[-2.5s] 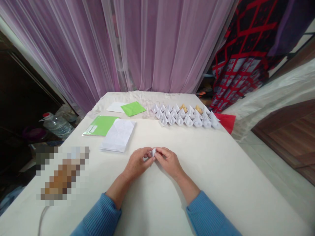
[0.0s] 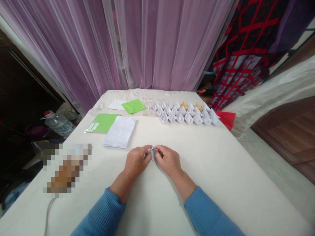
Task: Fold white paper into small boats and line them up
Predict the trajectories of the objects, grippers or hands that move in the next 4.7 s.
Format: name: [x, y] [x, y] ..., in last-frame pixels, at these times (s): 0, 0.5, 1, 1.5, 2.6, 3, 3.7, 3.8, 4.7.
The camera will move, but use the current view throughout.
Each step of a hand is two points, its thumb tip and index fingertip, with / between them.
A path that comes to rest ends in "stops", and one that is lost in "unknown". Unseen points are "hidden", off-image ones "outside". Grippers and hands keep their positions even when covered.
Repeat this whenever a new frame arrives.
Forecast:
left hand: [148, 153]/[151, 148] [148, 154]/[154, 152] [148, 156]/[153, 152] [149, 154]/[152, 153] [150, 153]/[152, 148] [146, 161]/[151, 152] [151, 160]/[155, 154] [152, 159]/[155, 153] [147, 157]/[150, 151]
right hand: [158, 151]/[154, 149] [161, 153]/[153, 151] [160, 154]/[153, 152] [161, 155]/[153, 153] [153, 160]/[151, 153] [154, 165]/[151, 154] [156, 167]/[152, 159] stops

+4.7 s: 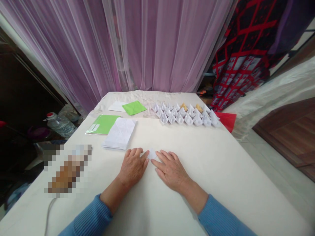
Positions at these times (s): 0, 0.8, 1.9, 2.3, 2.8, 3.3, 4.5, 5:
white folded paper boat: [153, 156] [152, 155] [157, 148] [159, 147] [159, 147] [159, 148] [158, 147] [158, 142]
left hand: [147, 159]/[149, 152] [144, 160]/[146, 155] [158, 142]/[157, 145] [160, 140]/[158, 141] [160, 139]/[157, 142] [158, 140]/[156, 142] [158, 139]/[154, 142] [152, 135]/[151, 138]
right hand: [157, 168]/[151, 161] [157, 168]/[151, 162] [159, 142]/[158, 145] [161, 140]/[160, 145] [162, 140]/[161, 146] [161, 140]/[160, 144] [159, 138]/[159, 143] [164, 133]/[164, 139]

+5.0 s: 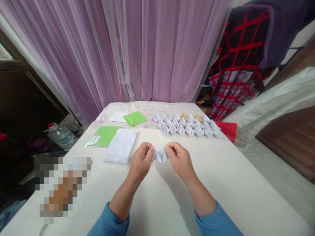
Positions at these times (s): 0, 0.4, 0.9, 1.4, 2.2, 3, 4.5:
left hand: [154, 148]/[152, 151] [150, 148]/[148, 151] [146, 157]/[146, 153] [149, 157]/[150, 159] [154, 158]/[151, 158] [153, 160]/[151, 158] [153, 170]/[156, 160]
right hand: [166, 147]/[165, 152] [170, 144]/[169, 150] [171, 151]/[171, 154] [170, 154]/[170, 156] [163, 158]/[161, 160] [163, 159]/[165, 159] [158, 165]/[155, 156]

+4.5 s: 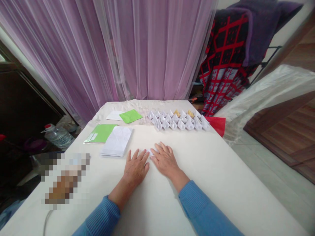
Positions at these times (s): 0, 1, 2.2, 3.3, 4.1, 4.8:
white folded paper boat: [151, 153] [154, 150] [155, 158] [156, 158] [157, 159] [154, 156]
left hand: [147, 162]/[150, 153] [148, 154]/[149, 147] [147, 157]/[150, 157] [150, 158]/[153, 159] [149, 159]/[152, 160] [152, 162]/[155, 162]
right hand: [152, 157]/[150, 150] [165, 157]/[165, 150] [161, 156]/[158, 159] [160, 157]/[159, 159] [160, 157]/[159, 159] [163, 164]/[159, 163]

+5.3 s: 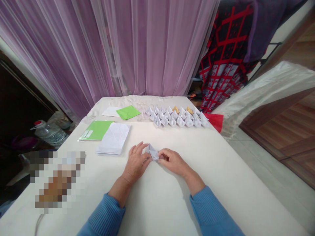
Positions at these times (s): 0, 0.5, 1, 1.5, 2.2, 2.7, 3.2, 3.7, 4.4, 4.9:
white folded paper boat: [153, 153] [150, 155] [152, 131] [148, 123] stops
left hand: [149, 158]/[150, 158] [144, 150]/[144, 147] [138, 144]/[139, 141] [138, 145]/[139, 142] stops
right hand: [160, 161]/[157, 159] [157, 161]/[154, 163] [155, 139]/[154, 139] [150, 128]/[150, 129] [154, 137]/[155, 131] [150, 128]/[150, 128] [151, 130]/[151, 125] [150, 128]/[150, 126] [150, 127]/[152, 129] [150, 127]/[151, 129]

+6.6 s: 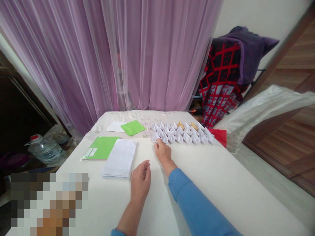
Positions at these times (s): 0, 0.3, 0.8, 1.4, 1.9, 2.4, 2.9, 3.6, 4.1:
white folded paper boat: [155, 138] [155, 139] [156, 140] [156, 141] [147, 162] [150, 170] [154, 173] [151, 171] [155, 166]
left hand: [147, 167]/[149, 161] [147, 167]/[149, 162] [147, 167]/[149, 161] [147, 167]/[149, 162] [143, 162]/[138, 155] [145, 164]/[145, 164] [149, 167]/[150, 168] [149, 167]/[149, 168] [153, 168]/[151, 162]
right hand: [156, 144]/[156, 142] [157, 143]/[157, 144] [159, 148]/[160, 144] [156, 147]/[157, 142] [159, 167]/[154, 167] [155, 168]/[154, 164] [157, 169]/[156, 172] [156, 169]/[156, 171] [160, 164]/[159, 166]

